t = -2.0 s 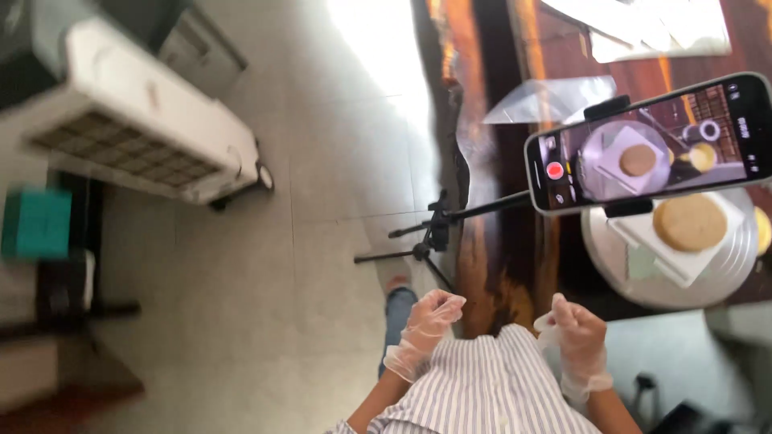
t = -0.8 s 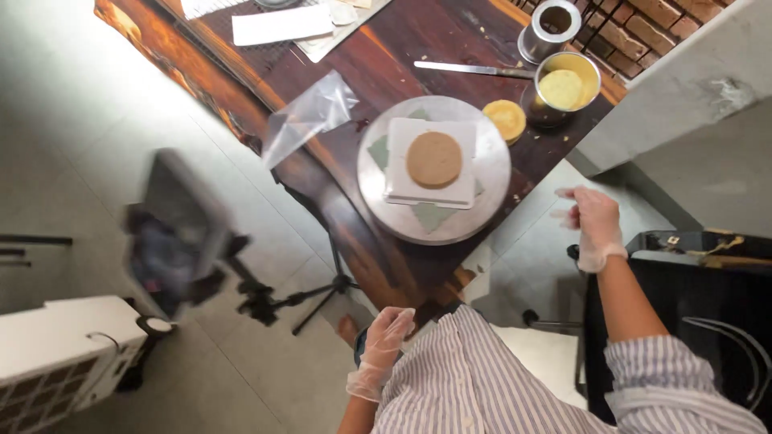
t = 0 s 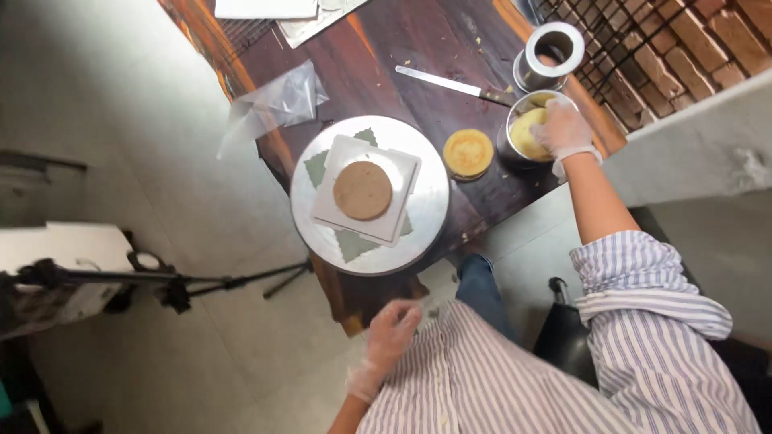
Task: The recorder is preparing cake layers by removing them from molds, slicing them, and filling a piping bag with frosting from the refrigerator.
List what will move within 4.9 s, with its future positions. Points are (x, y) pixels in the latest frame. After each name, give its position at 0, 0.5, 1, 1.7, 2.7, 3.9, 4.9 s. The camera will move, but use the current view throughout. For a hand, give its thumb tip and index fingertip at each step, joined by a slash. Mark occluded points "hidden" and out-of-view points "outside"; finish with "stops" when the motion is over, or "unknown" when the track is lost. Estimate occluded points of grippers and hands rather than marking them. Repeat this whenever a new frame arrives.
round metal cake tin with sponge inside: (533, 129) (533, 129) (533, 129) (533, 129) (533, 129) (536, 149) outside
left hand: (416, 310)/(416, 307) (507, 224)/(502, 222) (502, 219)/(496, 219) (516, 212)/(509, 212) (520, 206)/(514, 208) (520, 201)/(515, 203) (487, 129)/(482, 136)
right hand: (532, 122)/(550, 108) (528, 138)/(544, 125) (541, 150)/(530, 132) (534, 130)/(519, 122) (539, 147)/(522, 140) (555, 124)/(570, 115) outside

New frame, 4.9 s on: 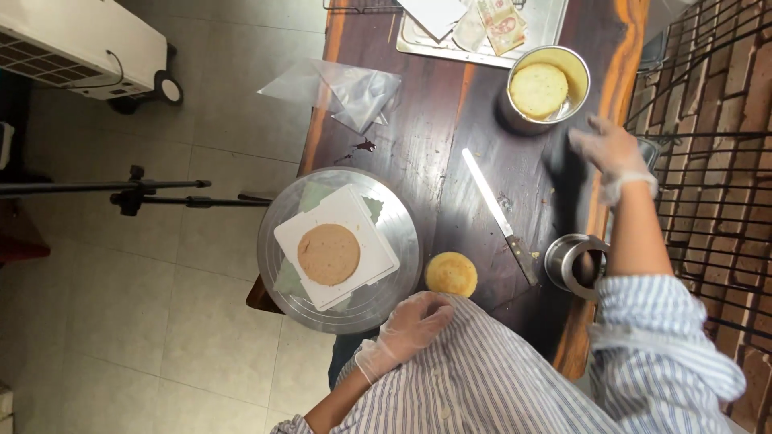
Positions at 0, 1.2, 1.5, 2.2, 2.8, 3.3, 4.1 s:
small golden round cake: (450, 276) (450, 276) (450, 276) (450, 282) (440, 366) (157, 424) outside
left hand: (447, 312)/(446, 305) (451, 310)/(445, 293) (456, 306)/(427, 273) (444, 287)/(448, 278) (414, 365)/(414, 339) (161, 416)/(191, 390) outside/(11, 273)
right hand: (572, 140)/(596, 121) (628, 65)/(622, 68) (563, 181)/(554, 185) (465, 282)/(463, 277) (458, 357)/(454, 324) (182, 404)/(197, 374) (48, 288)/(66, 301)

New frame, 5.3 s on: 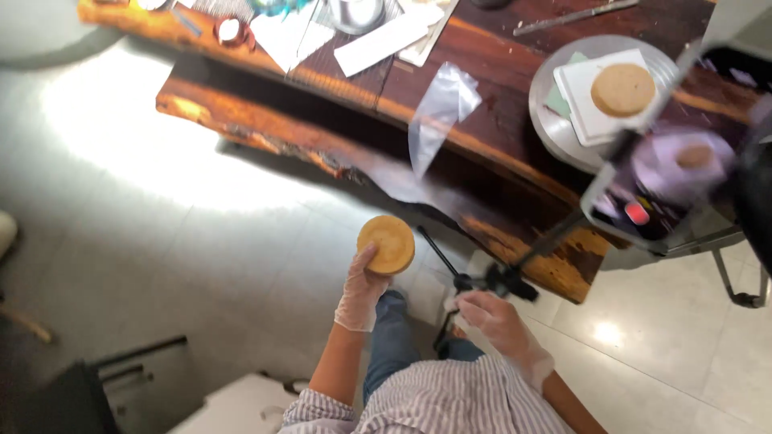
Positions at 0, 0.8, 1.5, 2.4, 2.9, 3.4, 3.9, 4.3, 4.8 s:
small golden round cake: (386, 245) (403, 95) (418, 92) (416, 79) (416, 79) (416, 79) hidden hidden hidden
clear plastic piping bag: (440, 112) (442, 126) (428, 170) outside outside outside outside outside outside
left hand: (371, 246)/(378, 233) (394, 85)/(400, 84) (414, 78)/(409, 80) outside outside outside outside outside outside
right hand: (465, 303)/(458, 303) (445, 107)/(445, 87) (437, 153)/(441, 152) outside outside outside outside outside outside

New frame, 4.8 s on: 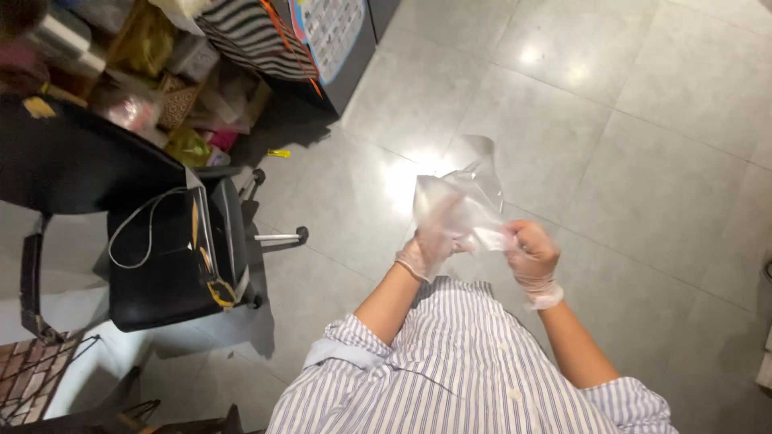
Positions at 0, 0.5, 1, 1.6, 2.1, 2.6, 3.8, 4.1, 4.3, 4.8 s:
clear plastic piping bag: (463, 205) (505, 40) outside outside outside outside outside outside outside outside
left hand: (475, 228)/(469, 194) (461, 78)/(463, 66) outside outside outside outside outside outside outside outside
right hand: (505, 228)/(519, 237) (544, 26)/(531, 34) outside outside outside outside outside outside outside outside

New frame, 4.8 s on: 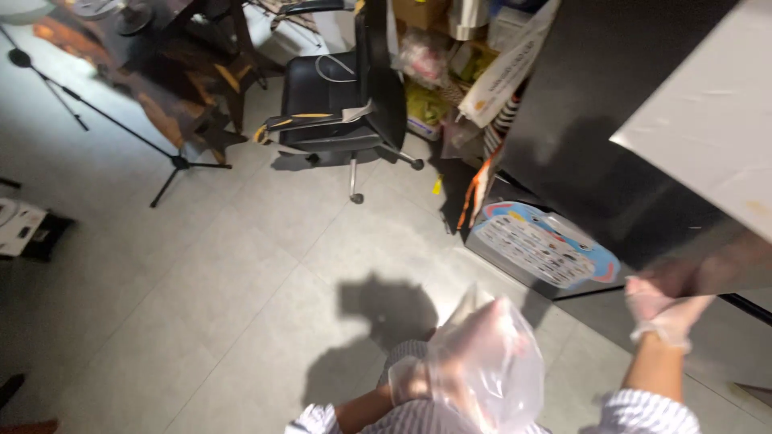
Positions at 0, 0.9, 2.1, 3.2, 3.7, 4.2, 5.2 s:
clear plastic piping bag: (485, 362) outside outside outside outside outside outside
dark refrigerator door: (657, 163) (356, 41) stops
left hand: (496, 405)/(489, 313) outside outside outside outside outside outside
right hand: (720, 282)/(679, 261) outside outside unknown

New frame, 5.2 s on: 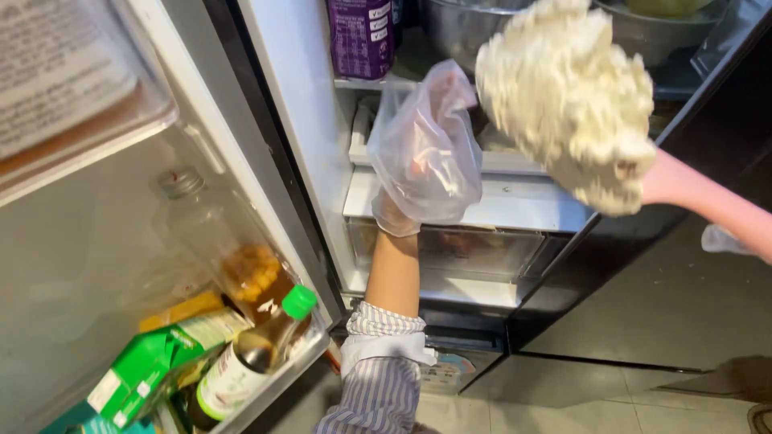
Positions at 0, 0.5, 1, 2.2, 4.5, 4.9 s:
clear plastic piping bag: (425, 145) (535, 363) outside (409, 387) hidden (408, 343)
pink spatula: (663, 178) hidden hidden (463, 407) hidden hidden
left hand: (434, 144)/(441, 76) (576, 415)/(587, 308) outside (428, 398)/(454, 384) unknown

